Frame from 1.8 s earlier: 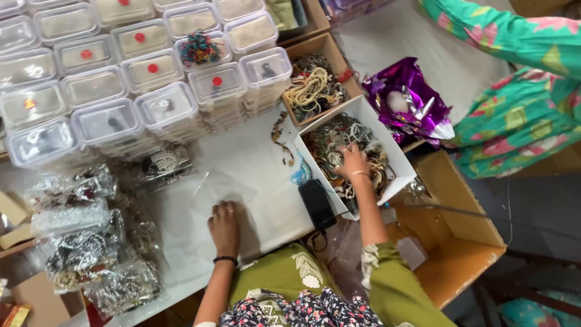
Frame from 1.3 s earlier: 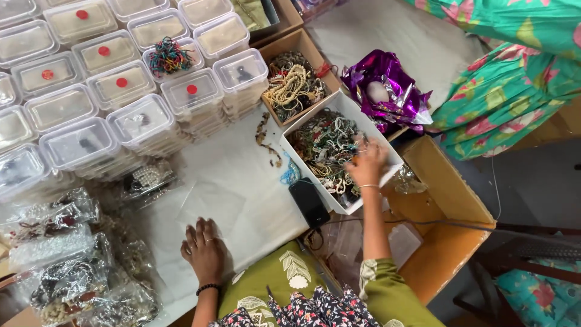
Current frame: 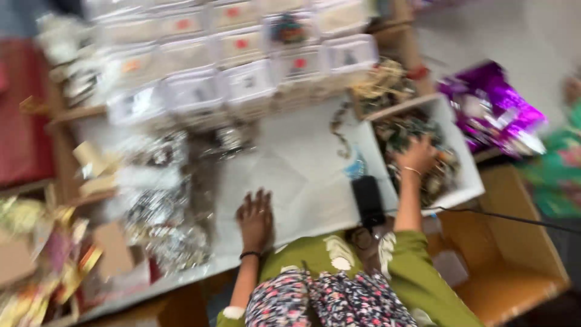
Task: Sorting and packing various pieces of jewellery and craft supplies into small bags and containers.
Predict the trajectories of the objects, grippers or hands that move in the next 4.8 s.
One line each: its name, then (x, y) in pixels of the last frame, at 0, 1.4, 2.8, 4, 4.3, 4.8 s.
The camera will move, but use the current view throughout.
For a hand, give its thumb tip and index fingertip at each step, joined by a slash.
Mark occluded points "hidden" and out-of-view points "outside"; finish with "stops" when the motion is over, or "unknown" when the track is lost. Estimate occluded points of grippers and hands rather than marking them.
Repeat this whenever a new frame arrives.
green bead necklace: (399, 141) hidden (292, 161) (306, 188) (308, 192) (287, 181)
small clear plastic bag: (272, 182) (272, 182) (272, 182) (277, 170) stops
left hand: (268, 209)/(267, 192) (274, 204)/(275, 193) (280, 201)/(281, 199) (276, 188)/(275, 179) (277, 181)/(275, 177) (276, 175)/(275, 174)

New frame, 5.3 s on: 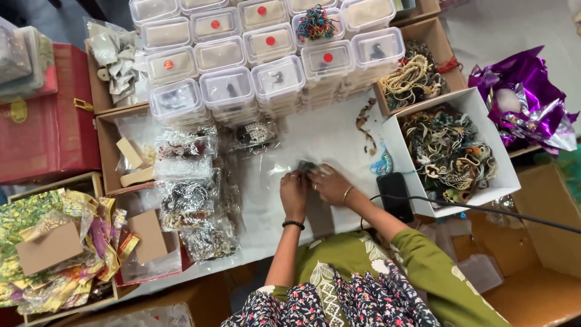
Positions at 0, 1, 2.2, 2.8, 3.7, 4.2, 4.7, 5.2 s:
green bead necklace: (306, 168) (290, 167) (280, 173) (293, 183) (306, 190) (309, 186) (302, 189) (303, 186)
small clear plastic bag: (292, 166) (290, 168) (280, 174) (293, 184) (306, 190) (307, 189) (304, 191) (299, 192)
left hand: (302, 177)/(301, 174) (303, 185)/(301, 181) (279, 198)/(281, 197) (279, 180)/(287, 175) (283, 186)/(293, 182) (278, 191)/(290, 188) (292, 206)/(290, 186) (292, 197)/(294, 188)
right hand: (321, 196)/(313, 189) (309, 198)/(298, 180) (295, 182)/(292, 180) (299, 176)/(295, 158) (323, 176)/(319, 172) (323, 170)/(319, 172) (321, 179)/(312, 169) (318, 180)/(315, 175)

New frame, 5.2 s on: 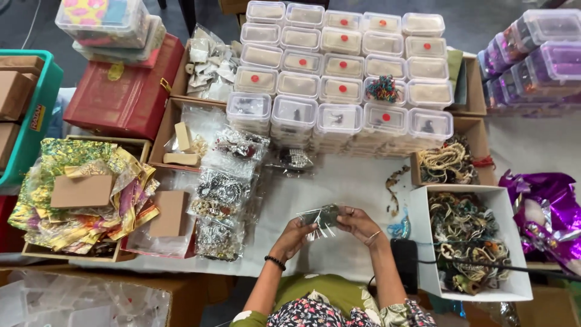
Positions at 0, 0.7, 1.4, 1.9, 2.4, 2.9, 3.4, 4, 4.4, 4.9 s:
green bead necklace: (325, 217) (200, 175) (224, 172) (230, 171) stops
small clear plastic bag: (320, 221) (200, 175) (226, 171) stops
clear bag of cream beads: (199, 144) (199, 144) (199, 144) (199, 144) (203, 156) (205, 154) (208, 151) (201, 134) (208, 140) (305, 194)
left hand: (315, 222)/(318, 215) (215, 188)/(204, 172) (249, 178)/(234, 166) (194, 159)/(189, 153) (197, 142)/(198, 135) (207, 122)/(186, 113) (196, 125)/(190, 120) (196, 120)/(193, 121) (185, 127)/(190, 130) (287, 184)/(281, 173)
right hand: (341, 216)/(340, 211) (349, 209)/(337, 209) (347, 208)/(337, 209) (347, 207)/(339, 208) (348, 214)/(338, 214) (348, 209)/(340, 211) (347, 212)/(340, 216) (345, 208)/(338, 213) (325, 192)/(323, 187) (333, 186)/(336, 181)

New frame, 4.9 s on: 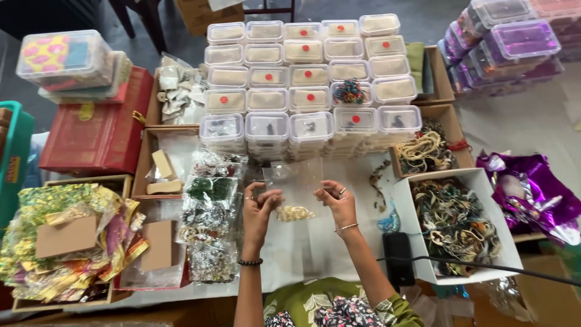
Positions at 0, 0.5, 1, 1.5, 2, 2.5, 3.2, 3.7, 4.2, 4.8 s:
clear bag of cream beads: (294, 202) (305, 211) (294, 222) (306, 214) (283, 204) stops
small clear plastic bag: hidden hidden hidden hidden hidden hidden (189, 152) (183, 156) (243, 191) (302, 209)
left hand: (274, 194)/(267, 184) (287, 208)/(286, 201) (277, 212)/(278, 214) (260, 236)/(255, 232) (261, 255)/(266, 249) (184, 169)/(178, 163) (193, 164)/(190, 163) (164, 159)/(168, 156) (215, 194)/(221, 191) (299, 225)/(295, 216)
right hand: (320, 190)/(322, 185) (333, 202)/(334, 193) (318, 202)/(315, 202) (317, 210)/(322, 207) (299, 191)/(301, 196) (318, 201)/(320, 202) (314, 198)/(317, 198) (314, 199)/(317, 199) (309, 202)/(304, 196) (309, 221)/(309, 217)

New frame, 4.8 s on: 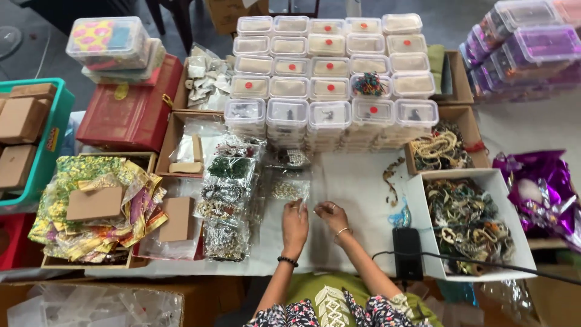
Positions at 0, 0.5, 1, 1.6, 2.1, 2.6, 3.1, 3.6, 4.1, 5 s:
small clear plastic bag: (311, 195) (325, 203) (334, 190) (334, 196) (338, 194) (337, 199) (337, 192) (332, 204) stops
left hand: (307, 208)/(304, 200) (307, 232)/(299, 211) (294, 228)/(288, 208) (286, 225)/(283, 208) (302, 224)/(291, 207) (332, 223)/(331, 215) (318, 228)/(325, 213) (323, 230)/(329, 214) (315, 235)/(316, 220) (312, 230)/(315, 215)
right hand: (317, 208)/(317, 205) (338, 208)/(341, 212) (344, 212)/(343, 213) (344, 215)/(344, 215) (341, 213)/(342, 214) (342, 212)/(344, 215) (351, 205)/(358, 196) (437, 209)/(433, 205) (458, 192)/(462, 188) (453, 192)/(461, 187)

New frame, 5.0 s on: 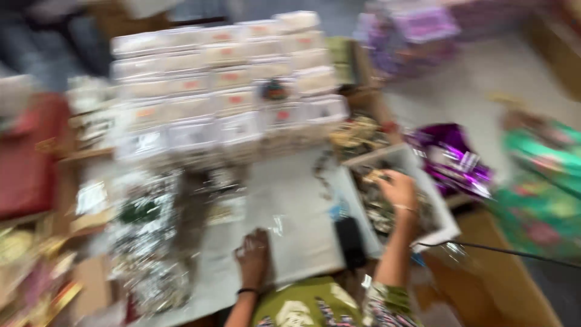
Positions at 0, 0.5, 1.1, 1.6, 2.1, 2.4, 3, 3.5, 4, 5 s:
small clear plastic bag: (268, 223) (268, 223) (268, 223) (268, 223) (268, 223) (268, 223) (268, 223) (281, 210) (284, 208) (280, 203)
gold ornament with coloured beads: (374, 176) (362, 168) (276, 209) (276, 209) (272, 207) (273, 205) (266, 216) (291, 209) (292, 195) (280, 203)
dark cord loop: hidden (354, 191) (309, 210) (303, 208) (386, 167) hidden hidden hidden hidden hidden
left hand: (261, 248)/(262, 231) (278, 241)/(286, 224) (279, 242)/(287, 224) (282, 241)/(288, 224) (284, 204)/(278, 201) (280, 205)/(279, 205) (282, 216)/(282, 210) (291, 241)/(288, 221) (289, 231)/(287, 227) (286, 226)/(286, 224)
right hand: (379, 179)/(385, 172) (366, 170)/(374, 162) (296, 188)/(299, 183) (312, 207)/(313, 204) (370, 173)/(388, 168) (306, 190)/(299, 181) (294, 207)/(290, 209) (317, 202)/(319, 200) (322, 180)/(324, 178) (307, 192)/(307, 190)

